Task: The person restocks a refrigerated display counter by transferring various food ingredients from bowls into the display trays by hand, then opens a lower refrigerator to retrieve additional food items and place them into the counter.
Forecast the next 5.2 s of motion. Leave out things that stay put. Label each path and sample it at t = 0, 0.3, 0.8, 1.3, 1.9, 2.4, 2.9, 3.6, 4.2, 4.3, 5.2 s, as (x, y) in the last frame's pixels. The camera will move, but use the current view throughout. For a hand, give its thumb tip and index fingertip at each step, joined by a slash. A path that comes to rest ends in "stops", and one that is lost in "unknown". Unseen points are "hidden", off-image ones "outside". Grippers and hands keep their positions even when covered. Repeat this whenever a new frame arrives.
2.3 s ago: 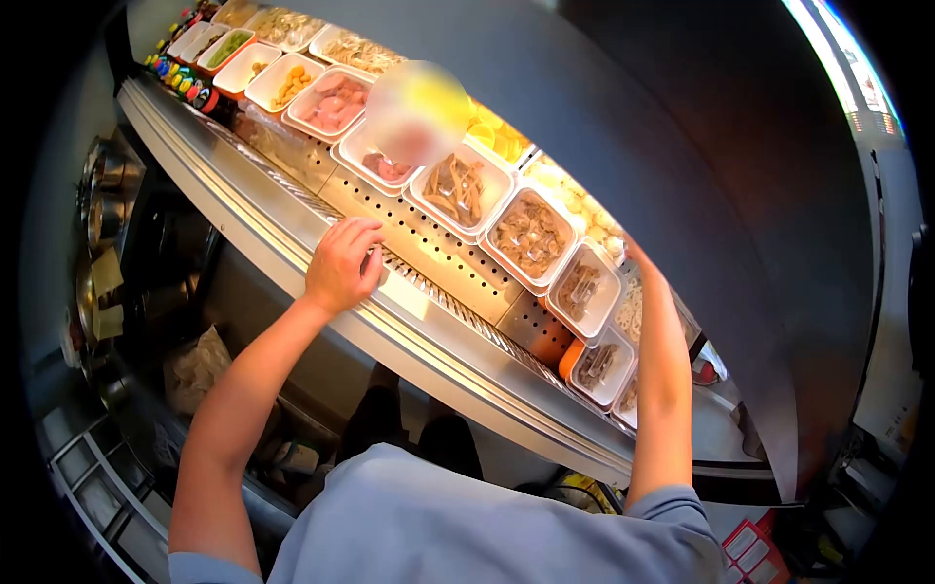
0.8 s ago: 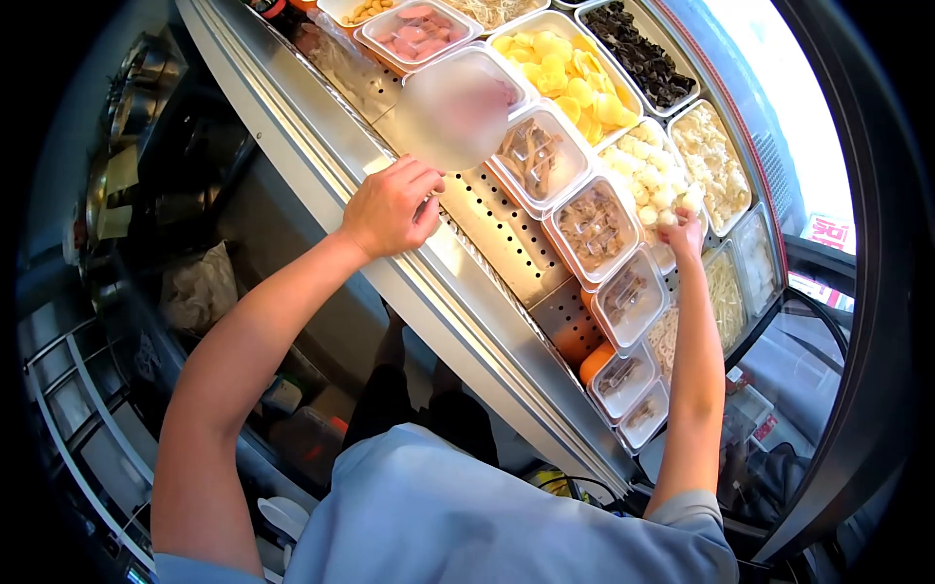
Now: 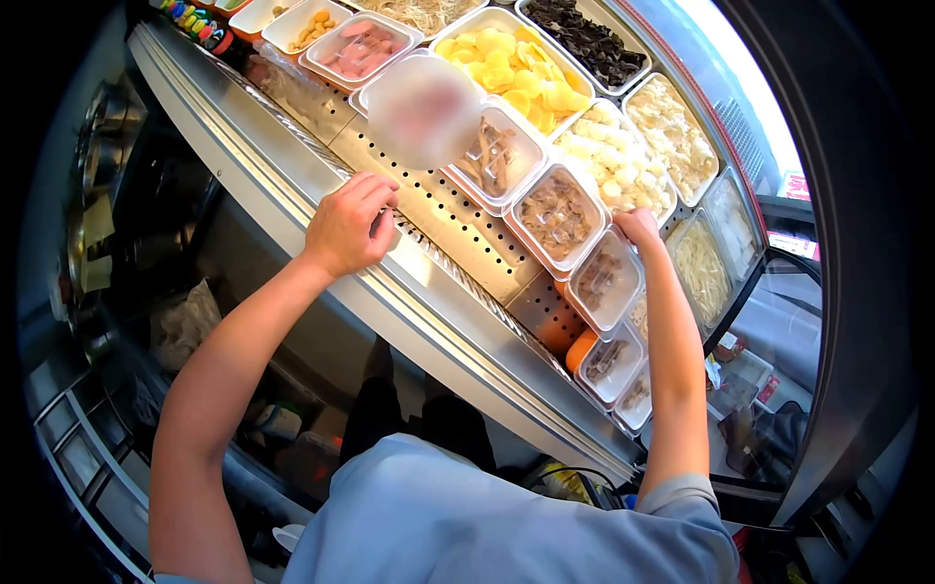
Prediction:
right hand: (613, 211)/(624, 217) (597, 201)/(606, 200) (619, 211)/(627, 220) (598, 220)/(605, 207) (601, 217)/(605, 204) (600, 216)/(600, 203) (599, 214)/(601, 207) (647, 191)/(652, 181) (615, 172)/(601, 194) (606, 179)/(605, 203) (589, 157)/(583, 174)

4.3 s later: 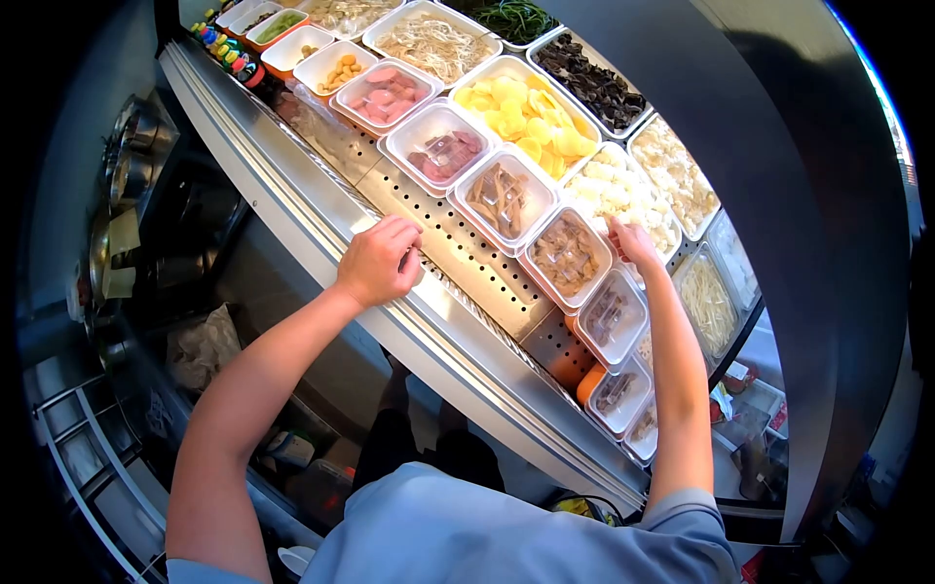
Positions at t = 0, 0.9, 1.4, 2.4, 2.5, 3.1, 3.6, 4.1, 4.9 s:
stainless steel refrigerator door: hidden hidden hidden (304, 186) (304, 187) (252, 228) (251, 215) (253, 206) (249, 217)
blue bowl of pale food rolls: hidden hidden hidden hidden hidden (328, 167) (328, 167) (347, 151) (297, 204)
left hand: (412, 250)/(414, 246) (404, 251)/(408, 245) (402, 260)/(401, 252) (270, 341)/(272, 336) (278, 335)/(280, 332) (211, 264)/(212, 263) (200, 276)/(198, 265) (205, 274)/(206, 264) (214, 273)/(210, 264)
right hand: (610, 218)/(610, 240) (594, 198)/(589, 213) (616, 203)/(629, 206) (319, 233)/(333, 222) (321, 230)/(333, 224) (328, 268)/(327, 265) (325, 232)/(324, 228) (358, 153)/(359, 152) (310, 221)/(315, 217)

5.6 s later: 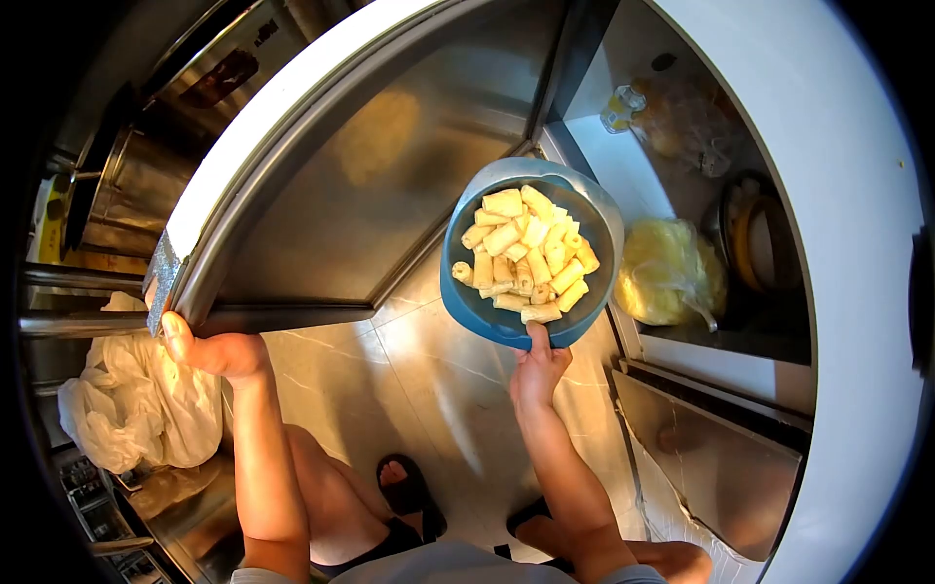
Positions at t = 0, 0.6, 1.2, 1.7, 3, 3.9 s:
stainless steel refrigerator door: (365, 168) (368, 170) (369, 172) (358, 192) (396, 171) (396, 171)
blue bowl of pale food rolls: (530, 254) (621, 175) (646, 169) stops
white bowl of thin mushrooms: (771, 245) (771, 245) (771, 245) (771, 245) (766, 230) (757, 176)
left hand: (161, 319)/(178, 266) (159, 319)/(180, 258) (162, 319)/(177, 263) (158, 323)/(176, 267) (780, 255)/(770, 236) (744, 160)/(738, 153)
right hand: (533, 322)/(538, 316) (607, 203)/(607, 207) (581, 215)/(574, 213) (574, 308)/(571, 305) (591, 478)/(597, 467) (629, 532)/(642, 502)

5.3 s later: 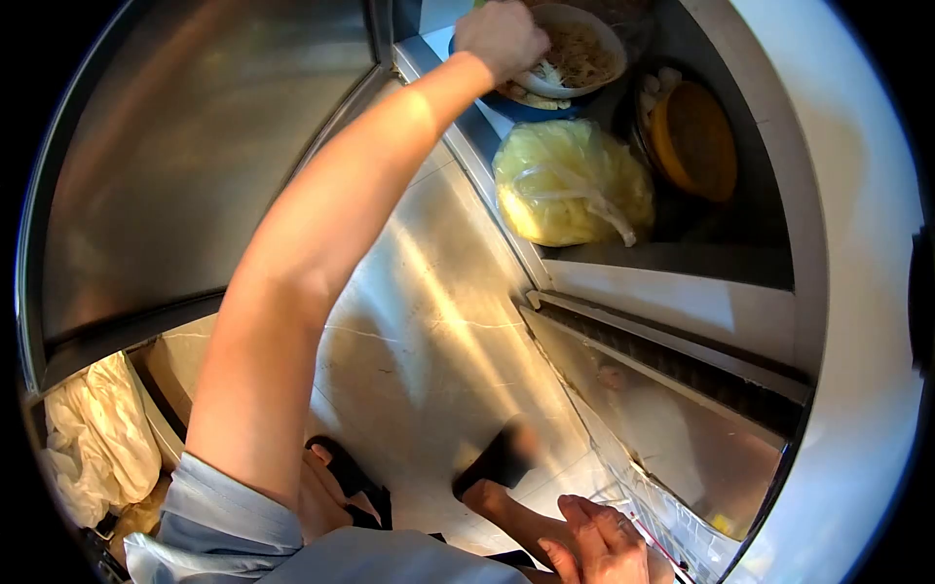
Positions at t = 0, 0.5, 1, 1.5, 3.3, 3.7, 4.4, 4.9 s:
yellow plastic colander: (694, 140) (700, 160) (480, 154) hidden hidden hidden hidden hidden
left hand: (536, 34)/(521, 29) (686, 97)/(667, 92) (347, 244)/(357, 234) unknown
right hand: (553, 541)/(570, 503) (549, 553)/(570, 512) (463, 516)/(463, 496) unknown

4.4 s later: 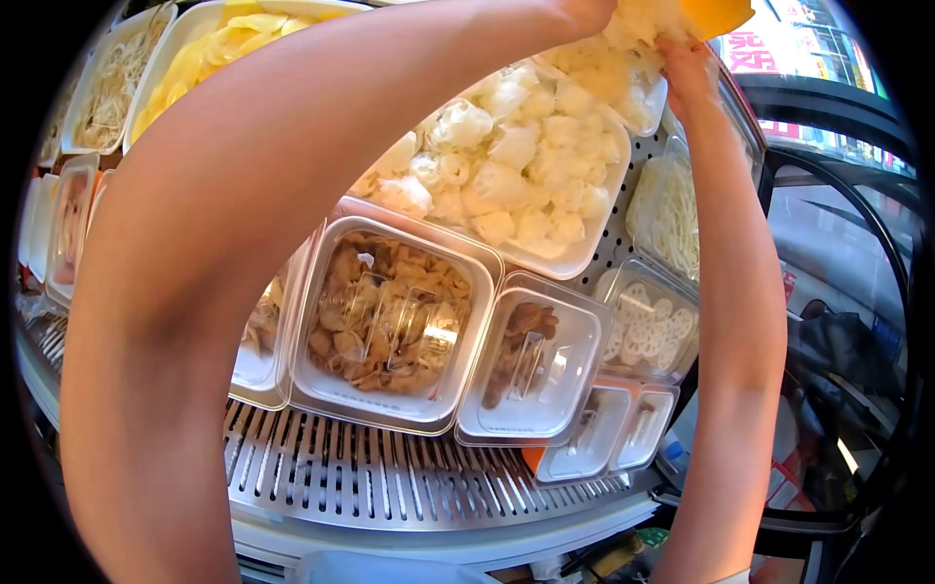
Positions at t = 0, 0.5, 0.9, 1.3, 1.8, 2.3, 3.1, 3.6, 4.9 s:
yellow plastic colander: (711, 15) outside outside outside hidden hidden outside outside outside
batch of white fungus: (643, 23) (613, 30) (606, 28) (604, 32) (576, 34) (559, 20) stops
right hand: (650, 36)/(659, 24) (655, 77)/(673, 62) (646, 47)/(648, 34) (637, 38)/(652, 23) (640, 28)/(643, 20) outside (623, 88)/(625, 63) (655, 94)/(655, 71) (650, 14)/(644, 0)

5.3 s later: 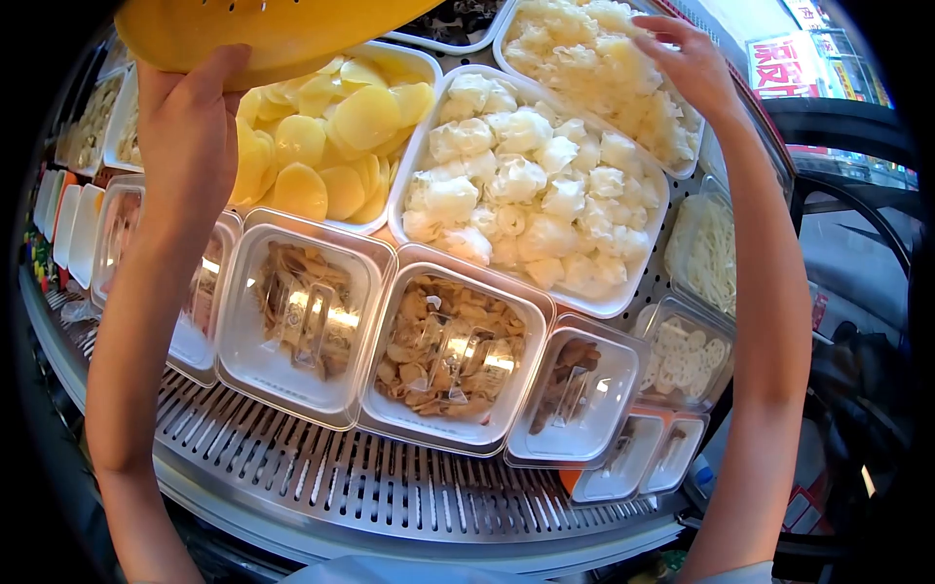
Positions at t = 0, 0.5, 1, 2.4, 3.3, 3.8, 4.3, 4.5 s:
yellow plastic colander: (266, 29) (219, 214) (130, 572) outside outside hidden hidden hidden
left hand: (228, 46)/(218, 17) (126, 255)/(146, 188) (143, 508)/(108, 447) outside outside/(301, 577) (221, 310)/(222, 305) (229, 257)/(228, 253) (201, 278)/(200, 279)
right hand: (639, 43)/(639, 20) (645, 58)/(650, 40) (158, 471)/(150, 404) outside (261, 512)/(266, 507) (242, 391)/(244, 389) (252, 372)/(248, 361) (253, 374)/(250, 363)

